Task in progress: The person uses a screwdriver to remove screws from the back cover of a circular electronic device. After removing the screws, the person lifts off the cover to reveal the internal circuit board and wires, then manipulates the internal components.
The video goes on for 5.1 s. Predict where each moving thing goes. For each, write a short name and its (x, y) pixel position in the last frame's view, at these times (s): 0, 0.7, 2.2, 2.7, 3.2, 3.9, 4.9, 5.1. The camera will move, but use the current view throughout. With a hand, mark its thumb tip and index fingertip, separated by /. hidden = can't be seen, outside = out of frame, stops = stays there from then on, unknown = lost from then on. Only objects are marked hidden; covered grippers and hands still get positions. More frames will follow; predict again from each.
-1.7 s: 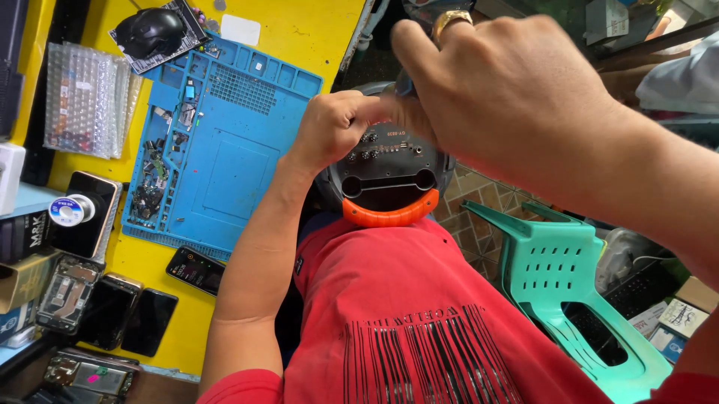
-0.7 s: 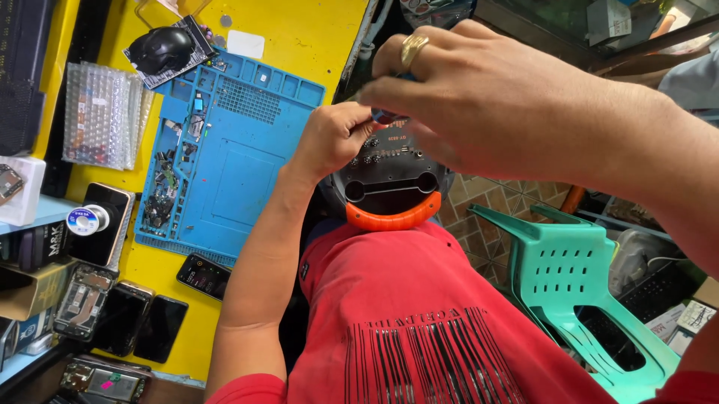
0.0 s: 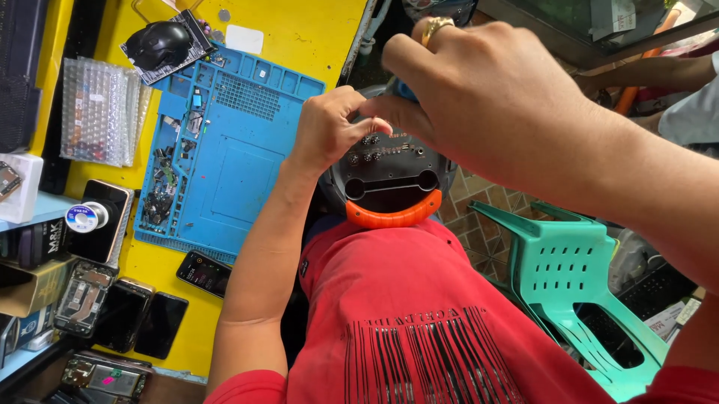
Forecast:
blue and black handled screwdriver: (398, 88) (404, 121) (483, 102) stops
left hand: (394, 131)/(367, 120) (364, 126)/(362, 124) (418, 113)/(419, 119) (418, 114)/(419, 118) (416, 115)/(417, 118) (422, 123)/(430, 114) (439, 121)/(439, 116) (437, 124)/(442, 116)
right hand: (367, 109)/(423, 74) (422, 142)/(411, 112) (505, 108)/(501, 80) (481, 100)/(524, 69) (466, 101)/(538, 78) (535, 107)/(499, 88) (478, 81)/(534, 76) (512, 117)/(487, 98)

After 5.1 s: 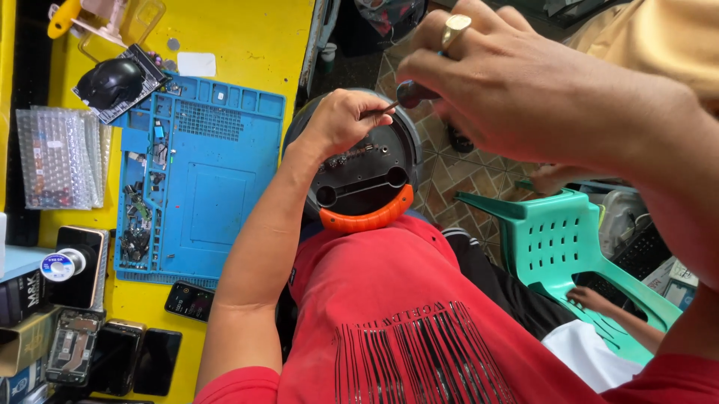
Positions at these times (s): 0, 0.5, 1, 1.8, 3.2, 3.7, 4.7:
blue and black handled screwdriver: (410, 94) (416, 92) (413, 102) (416, 87) (536, 68) (376, 130) (186, 204)
left hand: (391, 120)/(394, 112) (394, 117)/(388, 114) (393, 125)/(384, 113) (394, 121)/(377, 114) (364, 105)/(348, 125) (205, 235)/(212, 236) (179, 237)/(186, 228)
right hand: (439, 105)/(412, 90) (406, 64)/(453, 58) (414, 144)/(399, 77) (421, 79)/(422, 57) (649, 56)/(627, 29) (439, 164)/(415, 138) (297, 194)/(276, 163)

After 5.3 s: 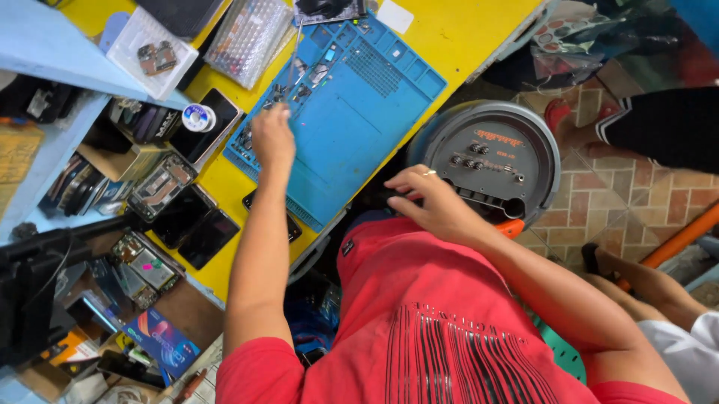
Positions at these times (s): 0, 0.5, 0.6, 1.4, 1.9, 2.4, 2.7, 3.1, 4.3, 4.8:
blue and black handled screwdriver: (285, 88) (344, 95) stops
black speaker control panel cover with circuit board: (488, 156) (488, 156) (488, 156) (494, 152) (474, 196) (462, 222) (458, 220) (457, 218) (455, 213) (470, 213)
left hand: (285, 113)/(287, 109) (328, 101)/(331, 97) (415, 136)/(415, 129) (490, 159)/(488, 151) (467, 194)/(470, 174) (452, 212)/(447, 216) (433, 227)/(442, 218) (434, 219)/(440, 215) (439, 200)/(442, 207) (458, 202)/(462, 203)
right hand: (393, 203)/(389, 186) (527, 184)/(539, 169) (520, 180)/(531, 169) (536, 174)/(555, 153) (521, 219)/(523, 214) (507, 242)/(506, 246) (505, 249)/(500, 247) (502, 250)/(496, 249) (502, 247)/(495, 243) (519, 235)/(517, 236)

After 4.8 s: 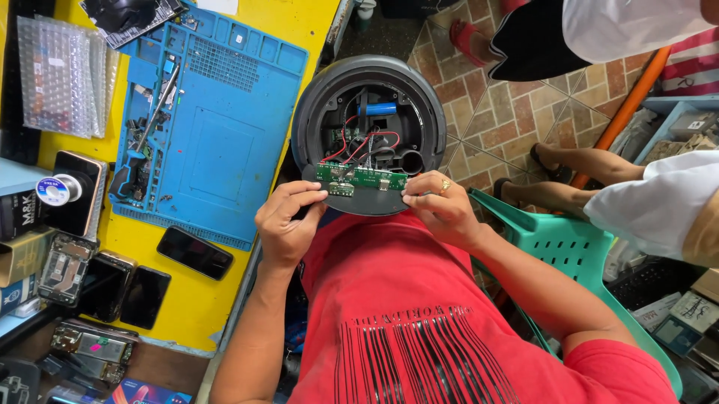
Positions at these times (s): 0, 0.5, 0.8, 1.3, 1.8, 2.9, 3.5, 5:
black speaker control panel cover with circuit board: (363, 190) (368, 143) (372, 118) (370, 118) (368, 114) (372, 123) stops
left hand: (327, 193)/(327, 196) (324, 153)/(317, 124) (331, 141)/(325, 103) (330, 118)/(322, 100) (323, 112)/(321, 98) (323, 126)/(323, 111) (330, 153)/(324, 126) (372, 173)/(365, 98)
right hand: (406, 201)/(404, 203) (418, 139)/(419, 132) (414, 111)/(410, 96) (412, 109)/(400, 100) (408, 95)/(395, 109) (408, 104)/(397, 111) (413, 62)/(393, 111) (405, 98)/(391, 89)

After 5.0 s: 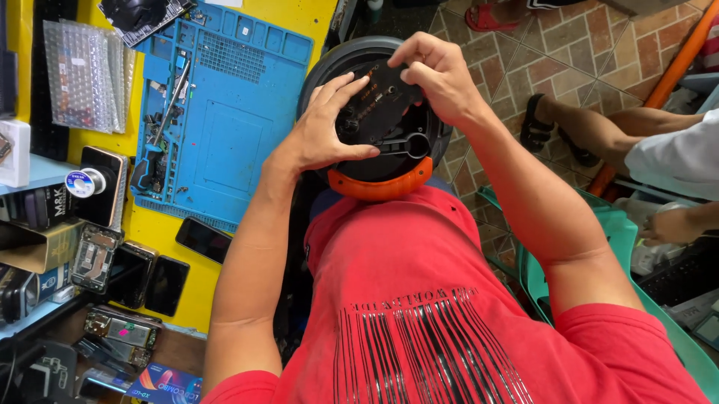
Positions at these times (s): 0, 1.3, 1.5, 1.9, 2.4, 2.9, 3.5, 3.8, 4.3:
black speaker control panel cover with circuit board: (373, 107) (358, 180) (352, 178) (350, 179) (334, 162) (323, 149) (323, 142) stops
red and black wire with white connector: hidden (350, 128) (350, 128) (350, 128) (350, 128) (350, 128) (342, 109) (348, 106) (356, 109)
left hand: (375, 153)/(367, 77) (348, 193)/(350, 202) (340, 191)/(342, 201) (342, 206)/(316, 200) (314, 176)/(309, 167) (291, 158)/(282, 145) (287, 141)/(284, 126) (292, 138)/(289, 122) (292, 133)/(290, 117)
right hand: (407, 75)/(393, 66) (396, 205)/(398, 195) (396, 179)/(395, 162) (392, 190)/(385, 189) (383, 135)/(375, 128) (366, 133)/(364, 131) (332, 102)/(325, 101) (342, 98)/(333, 97) (348, 104)/(342, 103)

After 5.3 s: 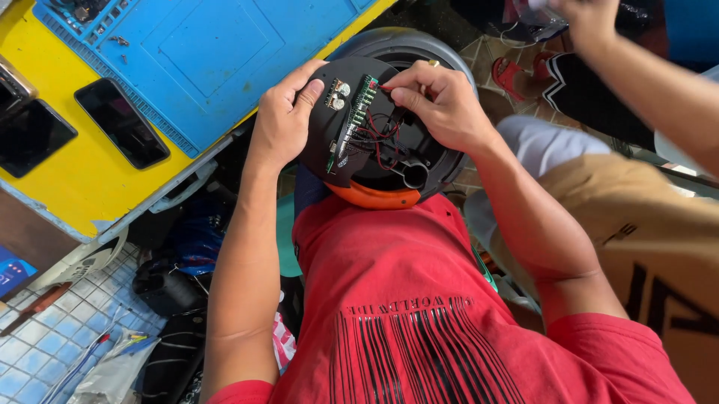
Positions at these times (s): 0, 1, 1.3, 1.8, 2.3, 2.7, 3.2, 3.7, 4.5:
black speaker control panel cover with circuit board: (349, 120) (329, 135) (330, 134) (350, 157) (341, 149) (338, 150) (335, 152) (336, 153) (335, 165)
red and black wire with white connector: (386, 89) (366, 102) (352, 94) (350, 120) (358, 129) (364, 133) (363, 135) (367, 130) (402, 87)
left hand: (319, 82)/(325, 61) (292, 119)/(289, 101) (294, 114)/(298, 99) (361, 127)/(341, 104) (356, 125)/(333, 114) (351, 125)/(332, 117) (350, 127)/(333, 120) (351, 127)/(333, 122) (304, 133)/(318, 119)
right hand: (395, 93)/(386, 87) (379, 110)/(374, 86) (353, 98)/(346, 94) (350, 111)/(346, 109) (345, 111)/(343, 112) (343, 111)/(341, 114) (342, 113)/(340, 118) (344, 108)/(344, 112) (388, 88)/(397, 54)

